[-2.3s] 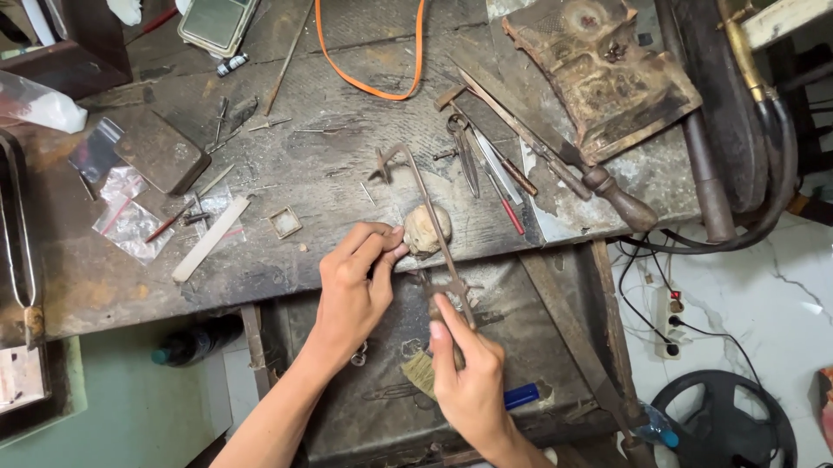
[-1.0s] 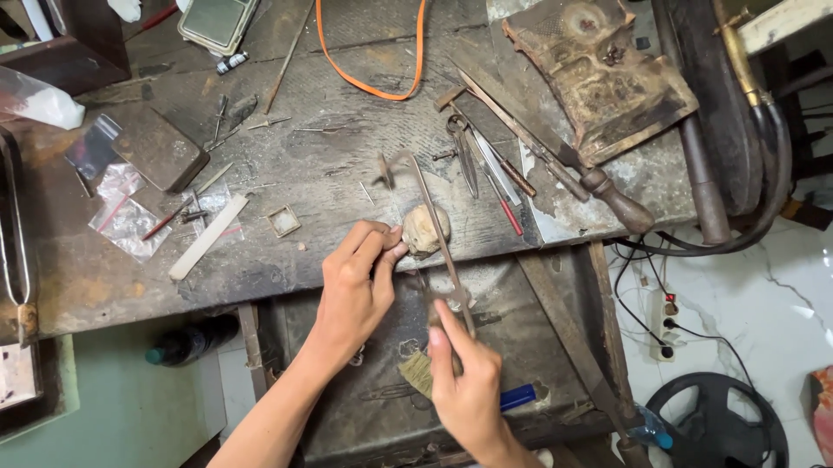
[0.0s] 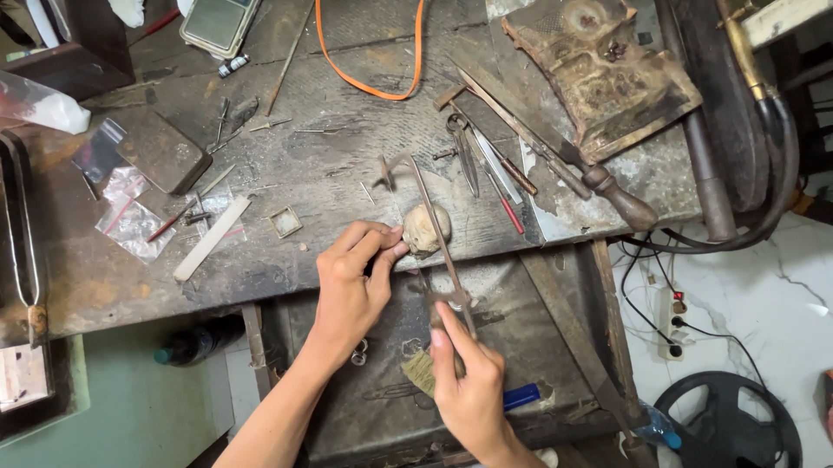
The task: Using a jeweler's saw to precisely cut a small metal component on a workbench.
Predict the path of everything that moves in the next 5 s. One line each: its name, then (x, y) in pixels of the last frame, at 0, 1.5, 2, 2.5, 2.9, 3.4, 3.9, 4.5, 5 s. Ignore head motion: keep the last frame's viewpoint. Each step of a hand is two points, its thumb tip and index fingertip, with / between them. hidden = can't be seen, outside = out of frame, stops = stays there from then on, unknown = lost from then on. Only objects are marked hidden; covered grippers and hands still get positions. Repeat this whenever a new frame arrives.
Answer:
jeweler's saw: (442, 244) (453, 278) (447, 258) (437, 241) (436, 233) (440, 264) (446, 276) (442, 270) (499, 254)
left hand: (400, 241)/(400, 243) (398, 241)/(393, 251) (394, 243)/(396, 243) (394, 243)/(389, 258) (395, 243)/(392, 253) (394, 242)/(391, 253) (395, 242)/(391, 253) (395, 242)/(390, 255) (396, 242)/(393, 237)
right hand: (436, 338)/(439, 305) (446, 369)/(452, 340) (439, 349)/(443, 319) (431, 334)/(435, 303) (429, 327)/(433, 295) (429, 351)/(435, 323) (431, 360)/(438, 333) (427, 353)/(435, 324) (475, 340)/(485, 318)

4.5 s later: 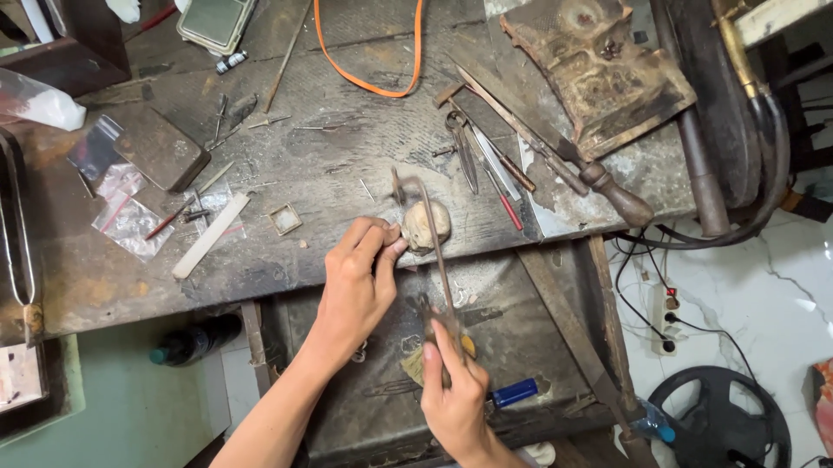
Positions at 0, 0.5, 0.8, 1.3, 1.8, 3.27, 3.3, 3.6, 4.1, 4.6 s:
jeweler's saw: (441, 266) (499, 251) (492, 256) (498, 256) (499, 255) (516, 252) stops
small silver ring: (401, 234) (403, 233) (402, 234) (400, 232) (394, 232) (383, 234) stops
left hand: (396, 239)/(391, 252) (396, 239)/(393, 234) (397, 239)/(396, 234) (395, 240)/(401, 218) (395, 244)/(395, 221) (442, 294)/(436, 270) (441, 293)/(442, 269) (441, 297)/(439, 267) (429, 297)/(447, 274) (455, 321)/(443, 296)
right hand: (427, 349)/(435, 320) (475, 336)/(484, 314) (476, 339)/(484, 319) (478, 339)/(487, 318) (478, 340)/(487, 317) (487, 339)/(496, 317) stops

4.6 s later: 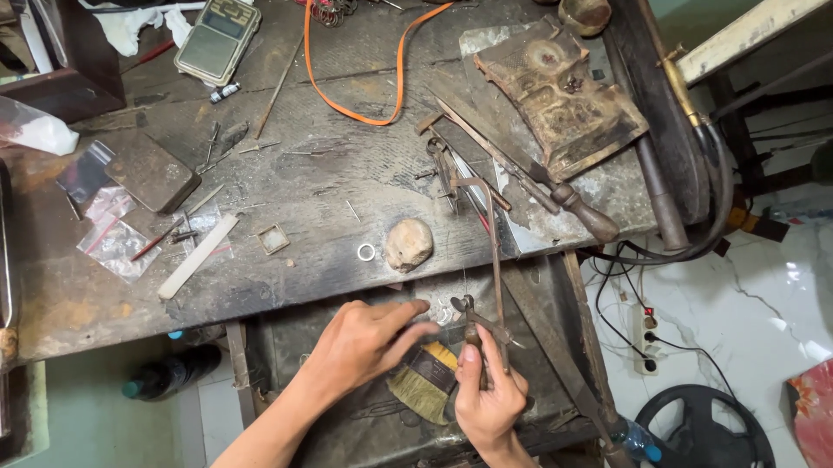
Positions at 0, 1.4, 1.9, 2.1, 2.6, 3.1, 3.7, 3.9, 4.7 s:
jeweler's saw: (497, 269) (442, 290) (412, 306) (388, 311) (443, 287) (470, 273) (425, 259) stops
white wax candle stick: (198, 256) (330, 290) (362, 315) (318, 299) (216, 250) stops
small silver ring: (367, 252) (367, 252) (367, 252) (367, 252) (367, 252) (386, 251) stops
left hand: (436, 333)/(425, 310) (316, 300)/(326, 273) (354, 306)/(375, 287) (308, 286)/(324, 266) (278, 261)/(271, 241) (388, 256)/(391, 243) (389, 262)/(385, 248) (387, 258)/(386, 243) (382, 253)/(386, 248)
right hand: (469, 352)/(478, 329) (437, 371)/(445, 348) (425, 375)/(435, 349) (420, 380)/(425, 361) (440, 367)/(451, 343) (450, 362)/(462, 336) (426, 350)/(434, 323) (424, 347)/(432, 321) (422, 345)/(428, 319)

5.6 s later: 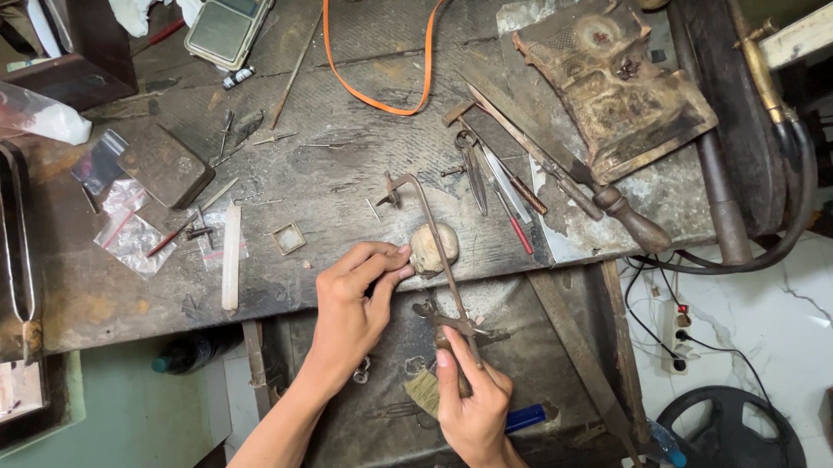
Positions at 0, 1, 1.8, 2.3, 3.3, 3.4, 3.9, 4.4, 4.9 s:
jeweler's saw: (446, 265) (444, 259) (443, 253) (452, 273) (447, 253) (446, 256) (458, 284) (460, 290) (453, 277)
right hand: (442, 356)/(450, 331) (443, 356)/(450, 326) (444, 353)/(447, 321) (454, 379)/(458, 344) (450, 354)/(450, 319) (450, 359)/(448, 324) (462, 386)/(465, 349) (457, 392)/(460, 356) (448, 380)/(452, 345)

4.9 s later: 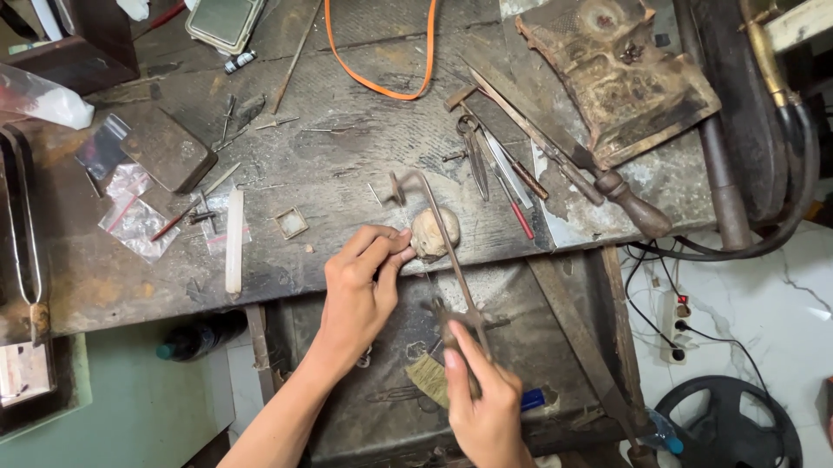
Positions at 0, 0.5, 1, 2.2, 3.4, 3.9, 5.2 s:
jeweler's saw: (454, 260) (461, 274) (456, 263) (452, 248) (445, 235) (455, 263) (445, 236)
left hand: (405, 248)/(409, 245) (405, 246)/(406, 255) (406, 247)/(400, 260) (404, 247)/(407, 250) (405, 248)/(404, 260) stops
right hand: (449, 361)/(453, 327) (456, 373)/(461, 340) (447, 361)/(453, 330) (446, 348)/(451, 317) (442, 333)/(446, 302) (444, 360)/(450, 328) (442, 335)/(447, 302)

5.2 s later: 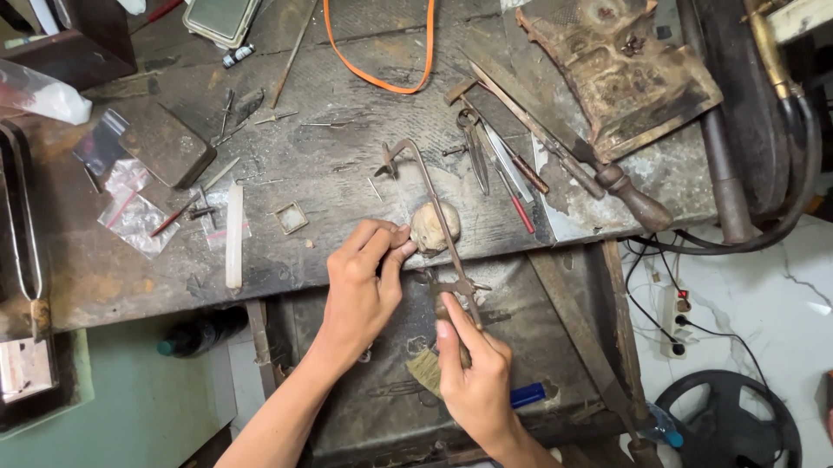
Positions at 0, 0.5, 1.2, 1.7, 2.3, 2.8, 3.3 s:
jeweler's saw: (445, 230) (456, 262) (458, 269) (448, 247) (452, 265) (457, 263) (445, 239)
right hand: (442, 329)/(447, 296) (447, 357)/(455, 327) (449, 365)/(458, 335) (443, 344)/(449, 313) (444, 358)/(452, 329) (446, 357)/(454, 327) (441, 337)/(449, 305)

